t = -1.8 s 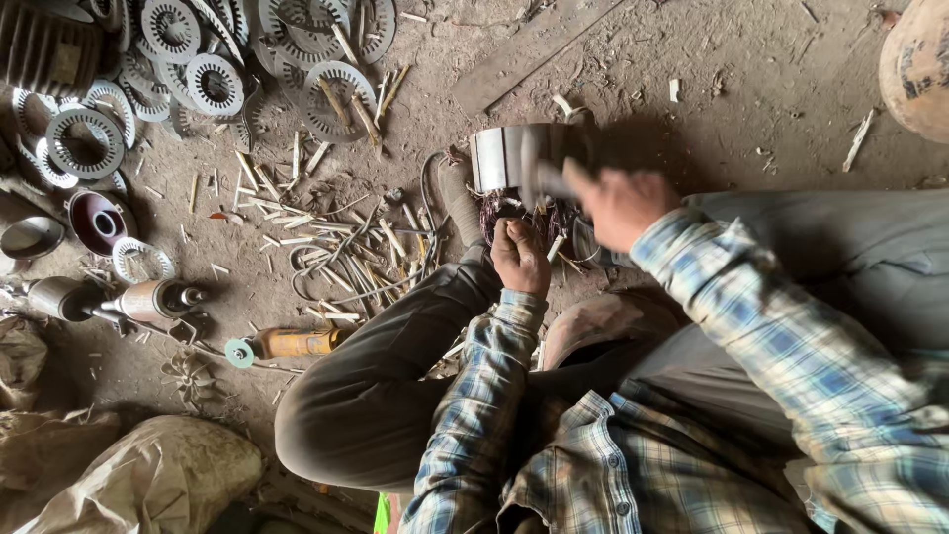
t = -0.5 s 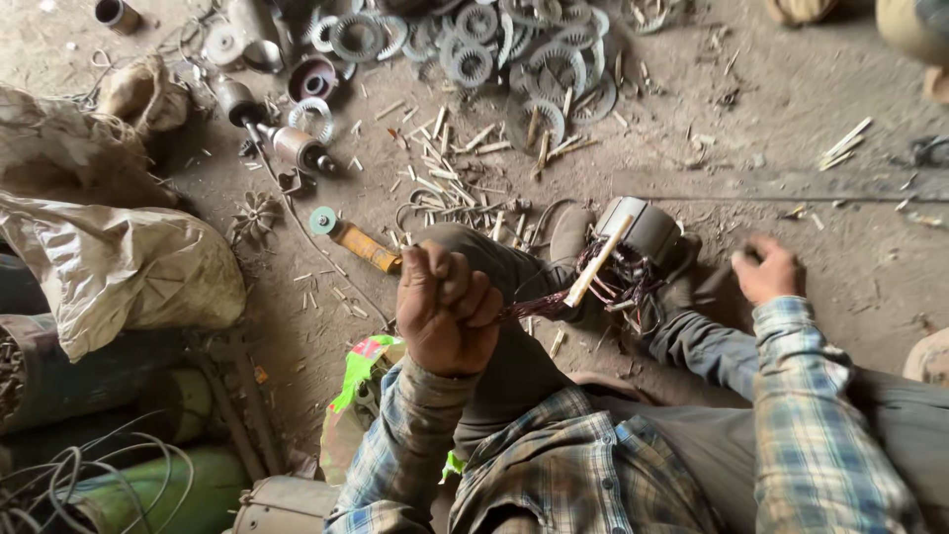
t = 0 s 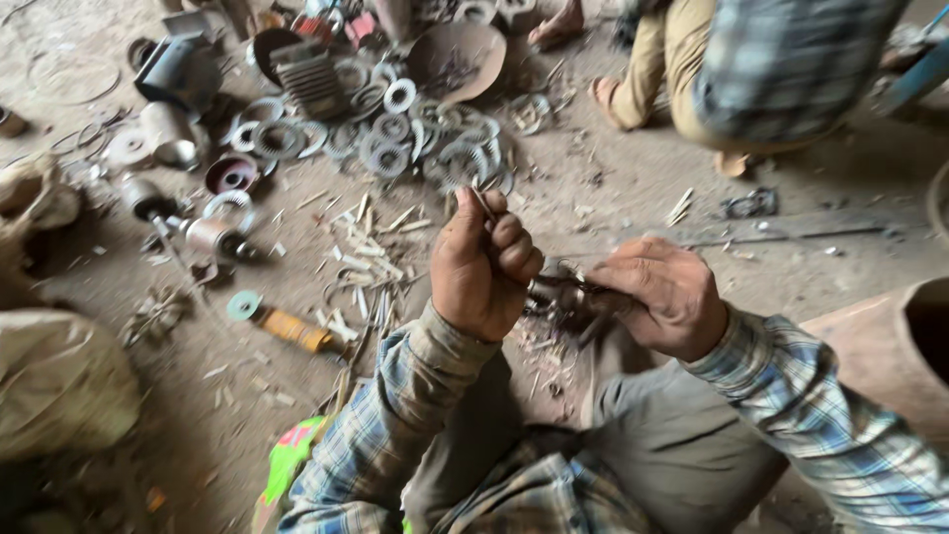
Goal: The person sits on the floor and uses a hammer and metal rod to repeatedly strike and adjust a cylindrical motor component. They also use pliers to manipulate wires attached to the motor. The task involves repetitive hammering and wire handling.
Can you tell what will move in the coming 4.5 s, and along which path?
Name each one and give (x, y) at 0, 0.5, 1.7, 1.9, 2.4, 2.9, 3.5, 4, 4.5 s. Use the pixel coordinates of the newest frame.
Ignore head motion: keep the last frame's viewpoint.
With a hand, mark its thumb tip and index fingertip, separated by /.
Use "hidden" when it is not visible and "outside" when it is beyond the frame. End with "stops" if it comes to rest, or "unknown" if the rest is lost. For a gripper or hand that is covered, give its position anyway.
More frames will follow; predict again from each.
bundle of copper wire: (546, 279) (613, 174) (550, 171) (563, 168) (608, 176) (630, 192) (631, 219) (619, 226) (608, 229)
white insulation strip: (551, 210) (574, 129) hidden hidden (594, 131) (644, 171) (657, 201) (636, 218) (618, 222)
left hand: (456, 182)/(497, 199) (598, 150)/(610, 144) (515, 133)/(529, 133) (531, 137)/(544, 135) (602, 158)/(612, 144) (631, 212)/(626, 199) (614, 237)/(610, 230) (607, 251)/(602, 239) (605, 257)/(590, 260)
right hand: (598, 290)/(595, 272) (629, 204)/(625, 187) (625, 167)/(620, 163) (607, 185)/(600, 183) (612, 201)/(609, 185) (656, 163)/(643, 161) (659, 194)/(671, 187) (641, 197)/(648, 201) (632, 210)/(639, 209)

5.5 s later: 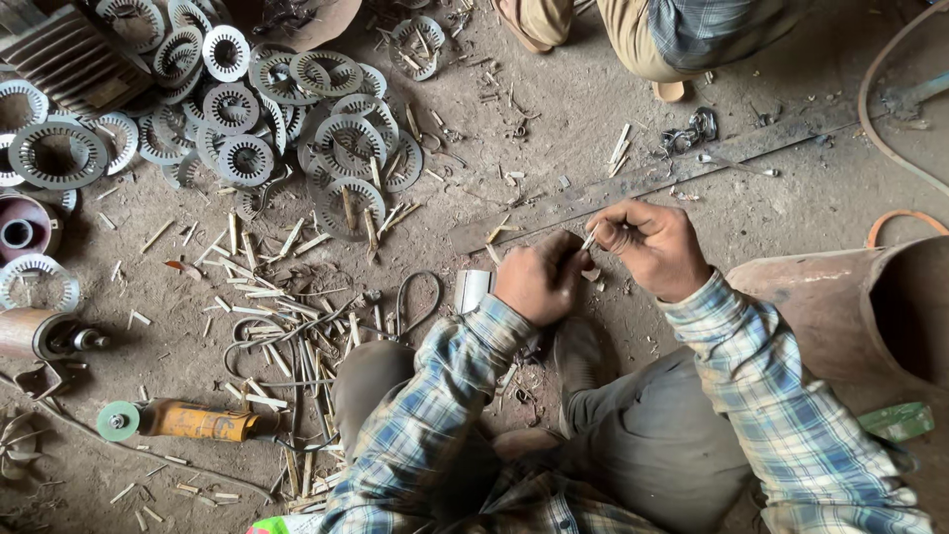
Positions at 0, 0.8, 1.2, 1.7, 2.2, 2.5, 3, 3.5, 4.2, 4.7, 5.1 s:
metal hammer: (570, 280) (570, 280) (570, 280) (570, 280) (565, 274) (576, 265) (519, 297) (521, 279) (520, 305) (529, 304) (578, 273)
bundle of copper wire: (575, 255) (567, 270) (529, 265) (469, 328) (503, 338) (508, 332) (517, 321) (508, 312) (499, 311) (497, 308) (530, 292)
white insulation strip: (590, 239) (606, 256) (592, 251) hidden hidden hidden hidden hidden hidden hidden hidden
left hand: (587, 257)/(583, 247) (609, 281)/(595, 284) (571, 291)/(563, 273) (471, 334)/(485, 324) (486, 343)/(485, 343) (492, 342)/(494, 344) (503, 330)/(505, 328) (501, 330)/(501, 327) (492, 321)/(491, 328) (494, 322)/(492, 328) (522, 315)/(526, 306)
right hand: (599, 227)/(595, 228) (614, 205)/(607, 232) (598, 207)/(592, 221) (607, 261)/(609, 262) (555, 297)/(572, 304) (582, 281)/(589, 278) (547, 317)/(539, 286) (542, 291)/(543, 272) (540, 316)/(543, 299) (542, 311)/(549, 296) (585, 291)/(594, 263)

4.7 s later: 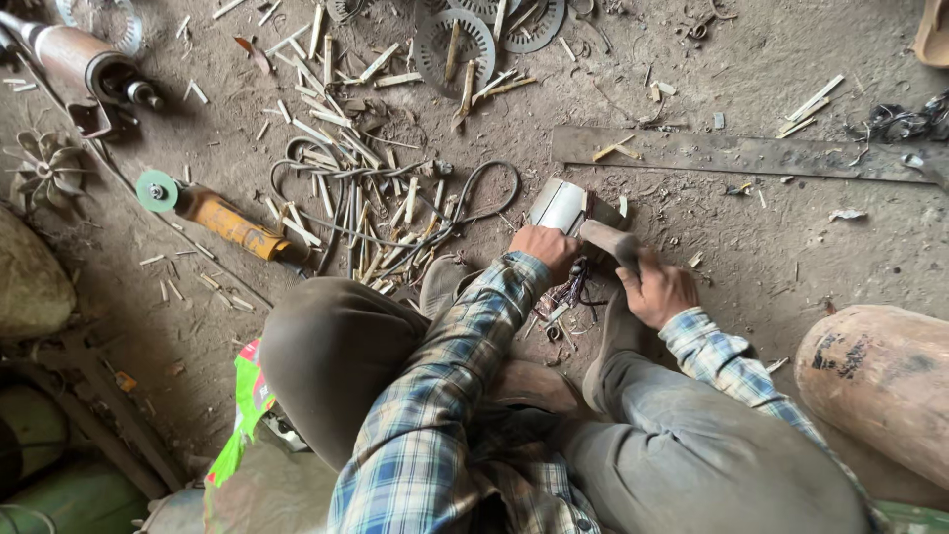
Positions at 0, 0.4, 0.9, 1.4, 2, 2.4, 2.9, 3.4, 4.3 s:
metal hammer: (617, 249) (687, 237) (702, 281) (702, 281) (702, 281) (702, 281) (702, 281) (681, 253) (631, 239)
bundle of copper wire: (571, 237) (625, 237) (686, 215) (748, 248) (644, 165) (625, 197) (531, 196) (520, 216) (538, 214)
left hand: (561, 250)/(555, 255) (603, 259)/(612, 251) (680, 245)/(672, 237) (701, 286)/(691, 267) (634, 137)/(654, 161) (634, 162)/(643, 170) (551, 212)/(558, 208) (542, 231)/(546, 226) (558, 232)/(557, 228)
right hand: (623, 263)/(636, 249) (681, 260)/(708, 233) (849, 226)/(865, 213) (755, 252)/(760, 221) (719, 263)/(705, 231) (702, 260)/(705, 233) (745, 258)/(750, 222) (674, 288)/(694, 264) (632, 264)/(642, 239)

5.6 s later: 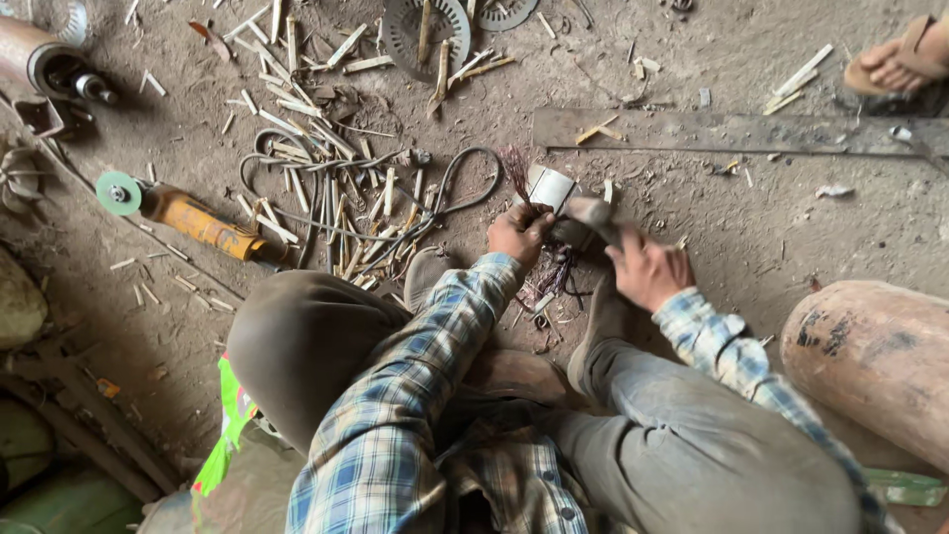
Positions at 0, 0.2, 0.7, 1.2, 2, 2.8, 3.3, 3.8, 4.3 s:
metal hammer: (601, 223) (625, 228) (666, 211) (710, 241) stops
bundle of copper wire: (526, 196) (524, 195) (527, 194) (595, 155) (679, 243) (700, 168) (709, 212) (641, 343) (649, 304)
left hand: (548, 216)/(546, 212) (546, 213)/(543, 213) (545, 207)/(544, 202) (620, 182)/(626, 167) (667, 258)/(670, 254) (695, 155)/(696, 141) (702, 205)/(721, 172) (612, 334)/(698, 339) (642, 297)/(630, 282)
right hand: (612, 250)/(623, 230) (625, 250)/(637, 224) (655, 246)/(672, 223) (738, 226)/(697, 166) (717, 319)/(759, 267) (715, 187)/(714, 131) (651, 249)/(663, 174) (652, 359)/(634, 353) (618, 333)/(623, 329)

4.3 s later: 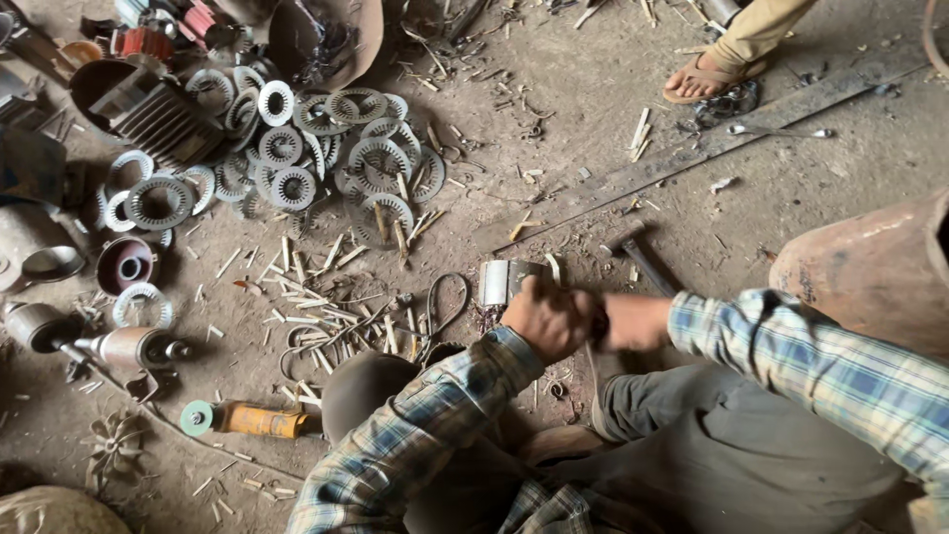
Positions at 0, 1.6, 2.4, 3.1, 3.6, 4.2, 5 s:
bundle of copper wire: (596, 317) (739, 183) hidden hidden hidden hidden hidden
left hand: (581, 312)/(568, 306) (540, 285)/(575, 280) (463, 253)/(454, 225) (549, 340)/(533, 310) (561, 375)/(561, 347) (524, 336)/(491, 299) (507, 322)/(498, 308)
right hand: (591, 354)/(594, 349) (749, 199)/(762, 157) unknown

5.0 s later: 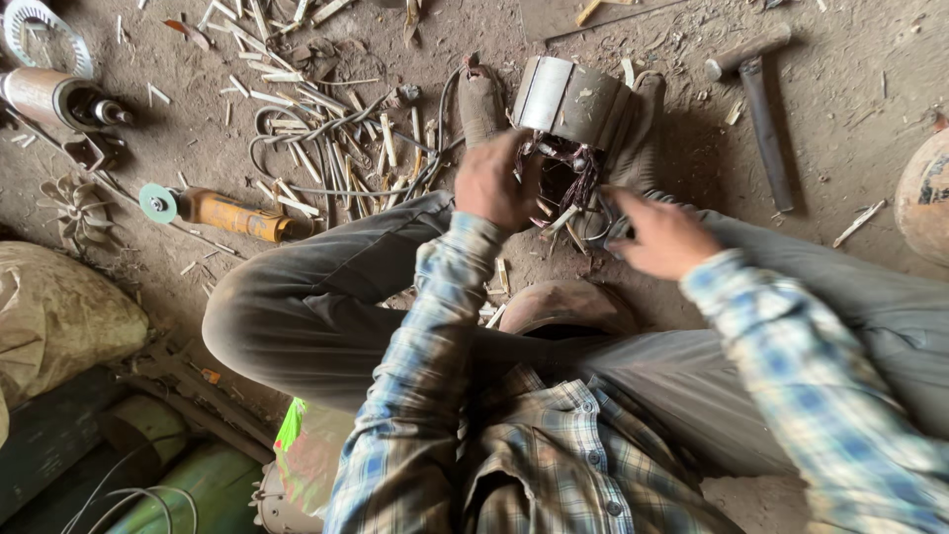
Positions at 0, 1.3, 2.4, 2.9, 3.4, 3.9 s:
cylindrical motor stator: (574, 105) (580, 100) (577, 105) (582, 100) (582, 89) (595, 86)
left hand: (544, 161)/(536, 138) (579, 165)/(577, 155) (576, 178)/(572, 176) (580, 179)/(579, 176) (585, 179)/(582, 146) (217, 215)/(231, 196)
right hand: (611, 239)/(611, 188) (606, 221)/(600, 212) (554, 144)/(578, 64) (558, 140)/(583, 58) (584, 136)/(611, 53) (648, 176)/(683, 161)

